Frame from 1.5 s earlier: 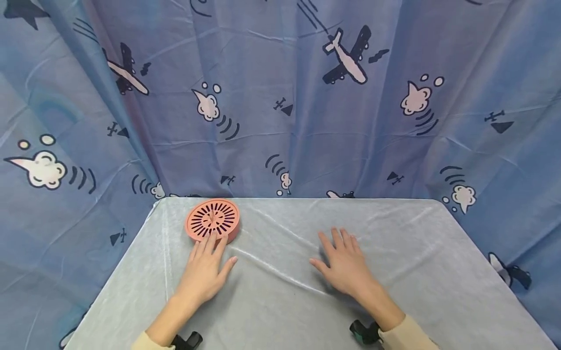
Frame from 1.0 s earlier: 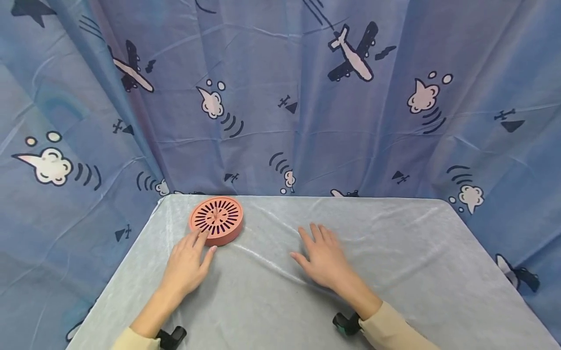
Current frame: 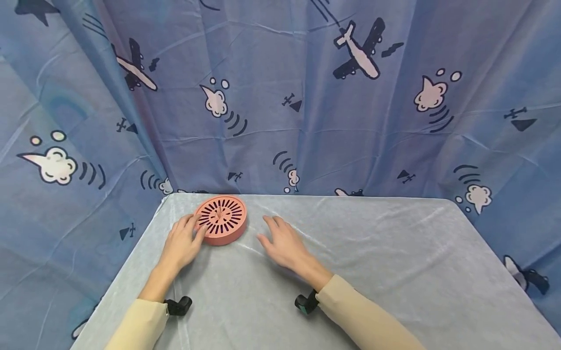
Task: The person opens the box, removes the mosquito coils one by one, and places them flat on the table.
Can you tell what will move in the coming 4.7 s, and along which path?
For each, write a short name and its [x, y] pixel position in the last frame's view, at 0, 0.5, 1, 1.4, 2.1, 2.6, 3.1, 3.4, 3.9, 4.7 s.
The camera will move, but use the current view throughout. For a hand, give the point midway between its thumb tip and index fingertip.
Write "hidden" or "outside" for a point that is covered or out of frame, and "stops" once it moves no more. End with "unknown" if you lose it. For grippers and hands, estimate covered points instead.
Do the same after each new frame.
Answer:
round pink box base: [223, 224] [223, 224] [223, 224] [222, 224] [223, 227] [234, 228] [250, 227] [262, 228] [279, 231] [304, 238]
pink slotted lid: [221, 216] [221, 216] [221, 216] [221, 216] [222, 218] [233, 218] [249, 217] [260, 220] [277, 221] [304, 228]
left hand: [212, 220] [213, 214] [212, 214] [213, 213] [215, 217] [225, 218] [240, 217] [251, 219] [269, 223] [295, 229]
right hand: [271, 225] [259, 216] [250, 211] [246, 215] [250, 218] [261, 218] [278, 218] [290, 220] [308, 221] [334, 228]

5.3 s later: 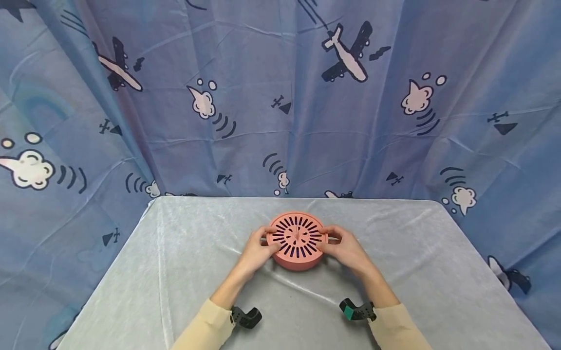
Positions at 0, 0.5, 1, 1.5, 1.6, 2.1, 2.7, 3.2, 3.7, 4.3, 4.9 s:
pink slotted lid: [297, 236] [299, 238] [300, 239] [298, 239] [298, 239] [298, 239] [297, 240] [299, 238] [305, 236] [316, 226] [339, 211]
right hand: [327, 237] [328, 239] [328, 239] [330, 228] [328, 227] [312, 229] [306, 232] [308, 230] [314, 226] [328, 216] [349, 201]

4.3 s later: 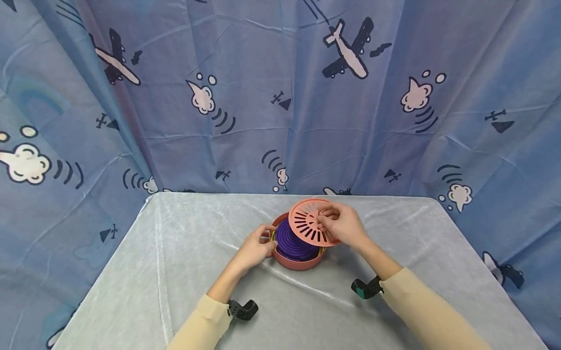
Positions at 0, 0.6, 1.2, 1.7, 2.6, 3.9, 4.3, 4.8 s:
pink slotted lid: [316, 223] [338, 207] [341, 214] stops
right hand: [327, 213] [348, 198] [352, 204] [354, 207] [326, 211] [303, 227] stops

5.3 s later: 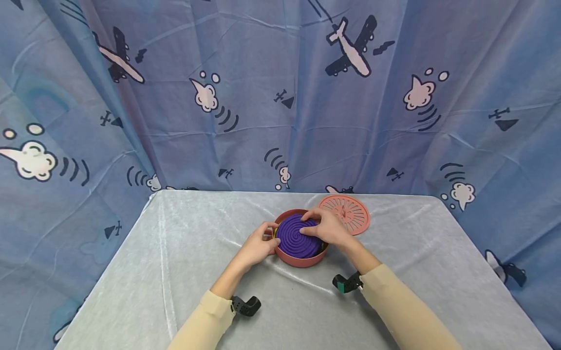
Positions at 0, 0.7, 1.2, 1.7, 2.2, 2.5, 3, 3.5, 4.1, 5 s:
purple mosquito coil: [299, 235] [310, 227] [342, 220] [377, 221] [395, 228] [393, 231] [393, 236] stops
right hand: [311, 224] [324, 215] [358, 210] [393, 212] [412, 219] [411, 225] [423, 231] [404, 224] [367, 223] [326, 221]

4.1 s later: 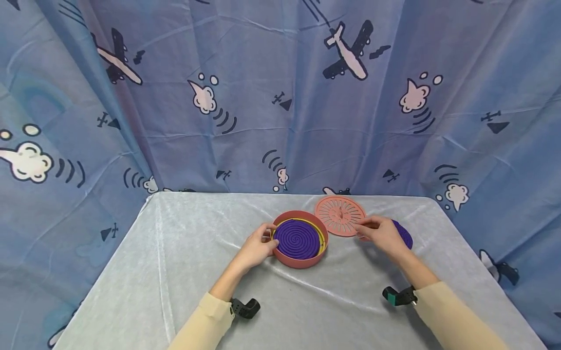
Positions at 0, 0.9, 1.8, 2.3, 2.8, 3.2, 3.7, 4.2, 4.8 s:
purple mosquito coil: [297, 239] [297, 239] [297, 240] [297, 238] [297, 238] [296, 236] [308, 233] [337, 232] [390, 235]
right hand: [364, 223] [324, 222] [303, 225] [304, 224] [307, 225] [309, 225] [323, 219] [352, 217] [406, 222]

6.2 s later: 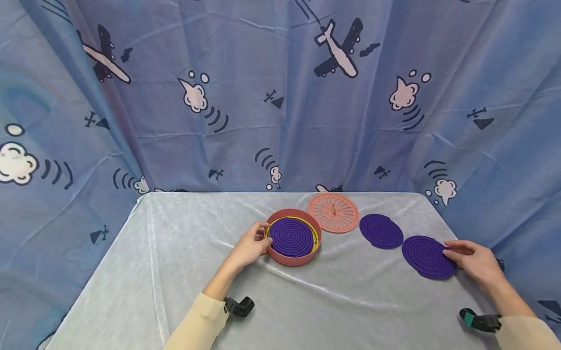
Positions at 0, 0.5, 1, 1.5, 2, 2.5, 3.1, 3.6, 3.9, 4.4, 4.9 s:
right hand: [455, 247] [435, 240] [386, 229] [349, 220] [323, 217] [303, 217] [296, 220] [295, 224] stops

